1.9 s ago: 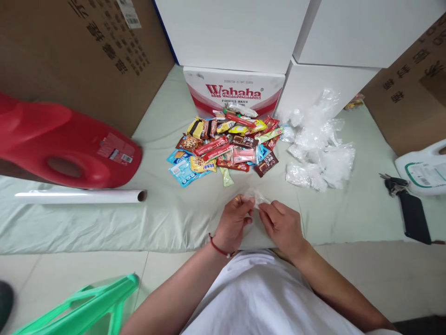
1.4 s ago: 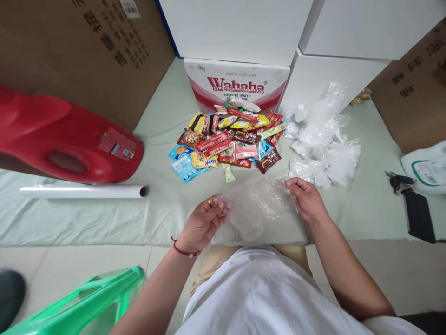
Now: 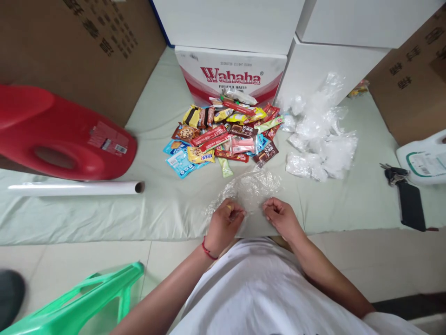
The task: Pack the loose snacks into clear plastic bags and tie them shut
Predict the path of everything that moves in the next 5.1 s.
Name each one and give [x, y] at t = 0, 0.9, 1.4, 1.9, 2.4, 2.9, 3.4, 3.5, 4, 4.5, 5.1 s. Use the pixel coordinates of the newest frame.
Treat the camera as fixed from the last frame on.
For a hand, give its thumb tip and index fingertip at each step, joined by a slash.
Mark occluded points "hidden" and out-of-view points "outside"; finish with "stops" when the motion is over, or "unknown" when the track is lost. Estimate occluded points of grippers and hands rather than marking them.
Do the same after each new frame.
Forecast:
clear plastic bag: [247, 195] [253, 198] [251, 196] [251, 199] [252, 198] [259, 202] [256, 210] [256, 209] [256, 204] [255, 206] [259, 204]
left hand: [242, 212]/[242, 215] [250, 204]/[253, 205] [258, 203]/[260, 204] [227, 188]/[221, 192] [210, 196]/[203, 189] [222, 198]/[232, 195] [233, 215]/[233, 186] [229, 214]/[233, 190] [226, 232]/[240, 223] [220, 240]/[225, 234] [236, 217]/[244, 215]
right hand: [261, 206]/[264, 211] [271, 203]/[274, 207] [270, 202]/[271, 206] [280, 198]/[282, 204] [291, 189]/[295, 194] [302, 190]/[290, 178] [267, 202]/[258, 199] [260, 195]/[257, 196] [256, 167]/[262, 171] [256, 164]/[255, 162] [229, 217]/[221, 202]

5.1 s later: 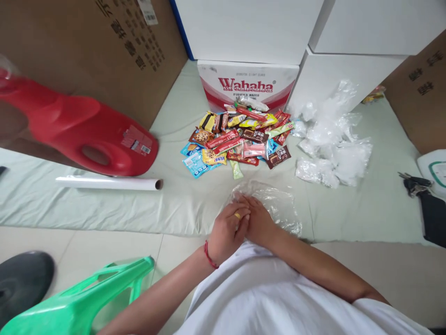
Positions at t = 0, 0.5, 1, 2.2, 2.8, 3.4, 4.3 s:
clear plastic bag: [268, 207] [273, 208] [264, 208] [268, 206] [267, 210] [260, 202] [264, 205]
left hand: [246, 216]/[253, 215] [253, 212]/[261, 209] [228, 182]/[239, 180] [247, 212]/[248, 197] [239, 198]/[241, 200] [213, 181]/[206, 178] [241, 187]/[244, 179]
right hand: [238, 217]/[231, 202] [232, 216]/[224, 201] [227, 237]/[219, 221] [214, 242]/[201, 229] [213, 250]/[206, 232] [216, 240]/[212, 219] [213, 285]/[206, 286]

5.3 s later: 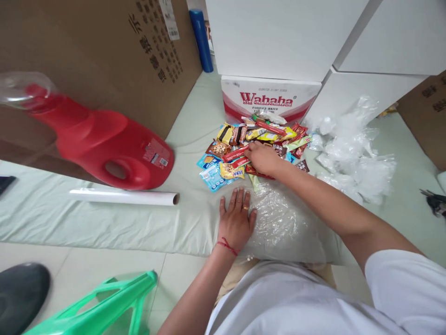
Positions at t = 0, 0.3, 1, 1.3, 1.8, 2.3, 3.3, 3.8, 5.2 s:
bunch of red snack sticks: [238, 155] [239, 153] [266, 170] [266, 210] [276, 215] [276, 215] [276, 215] [276, 215] [271, 227]
dark red snack packet: hidden hidden hidden hidden [255, 171] [282, 158] [273, 209] [273, 209] [271, 215]
red snack stick: [270, 128] [270, 128] [270, 128] [270, 128] [270, 128] [270, 128] [268, 125] [275, 189] [268, 205]
right hand: [252, 158]/[248, 157] [250, 159]/[251, 155] [270, 181]/[273, 178] [272, 217]/[269, 207] [268, 183]/[265, 176] [276, 163]/[267, 156] [278, 129]/[282, 122] [277, 194]/[278, 188] [281, 245]/[278, 219]

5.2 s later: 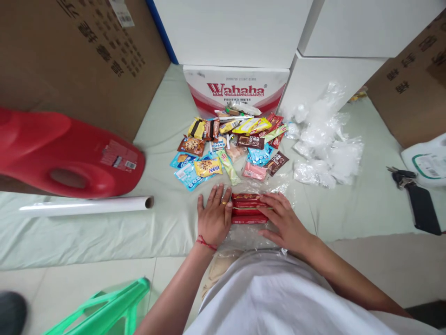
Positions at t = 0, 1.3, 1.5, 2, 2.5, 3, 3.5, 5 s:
clear plastic bag: [254, 214] [247, 205] [248, 204] [247, 207] [247, 212] [250, 212] [256, 207] [255, 210]
left hand: [229, 202]/[231, 188] [197, 208]/[184, 199] [237, 238]/[252, 231] [250, 217]/[256, 206] [212, 207]/[212, 201] [226, 207]/[222, 207] [246, 209]/[250, 207] [242, 208]/[250, 199]
right hand: [259, 234]/[255, 209] [281, 194]/[280, 188] [267, 183]/[266, 174] [254, 201]/[248, 201] [251, 228]/[240, 215] [253, 226]/[243, 219] [254, 227]/[246, 225] [254, 228]/[249, 212]

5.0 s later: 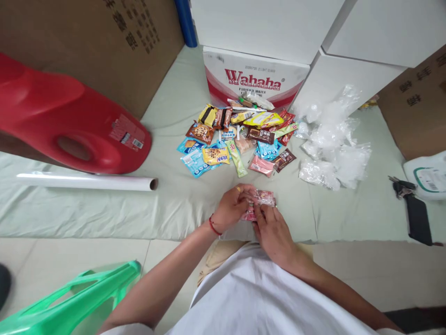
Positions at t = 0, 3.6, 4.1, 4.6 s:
clear plastic bag: [259, 204] [370, 109] stops
clear plastic bag: hidden [329, 113] [335, 113] [273, 223]
right hand: [256, 221]/[252, 205] [326, 114]/[325, 115] [329, 125]/[336, 130] [257, 208]/[252, 203]

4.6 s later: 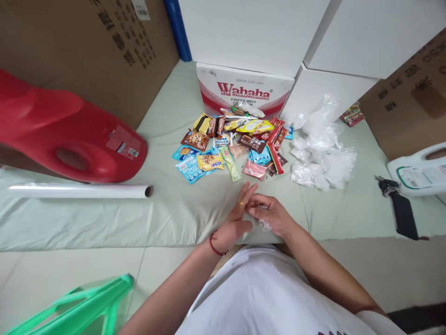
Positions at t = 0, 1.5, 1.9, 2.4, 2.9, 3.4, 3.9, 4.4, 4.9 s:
clear plastic bag: [264, 223] [266, 204] [265, 209] [260, 202] [275, 208] [268, 205] [265, 196] [264, 191] [265, 191]
right hand: [249, 210]/[245, 205] [275, 204]/[275, 205] [277, 213]/[268, 213] [278, 220]/[270, 220] [277, 199]/[273, 205] [287, 199]/[287, 201] [284, 201]/[282, 198] [263, 207]/[259, 208] [271, 198]/[268, 202]

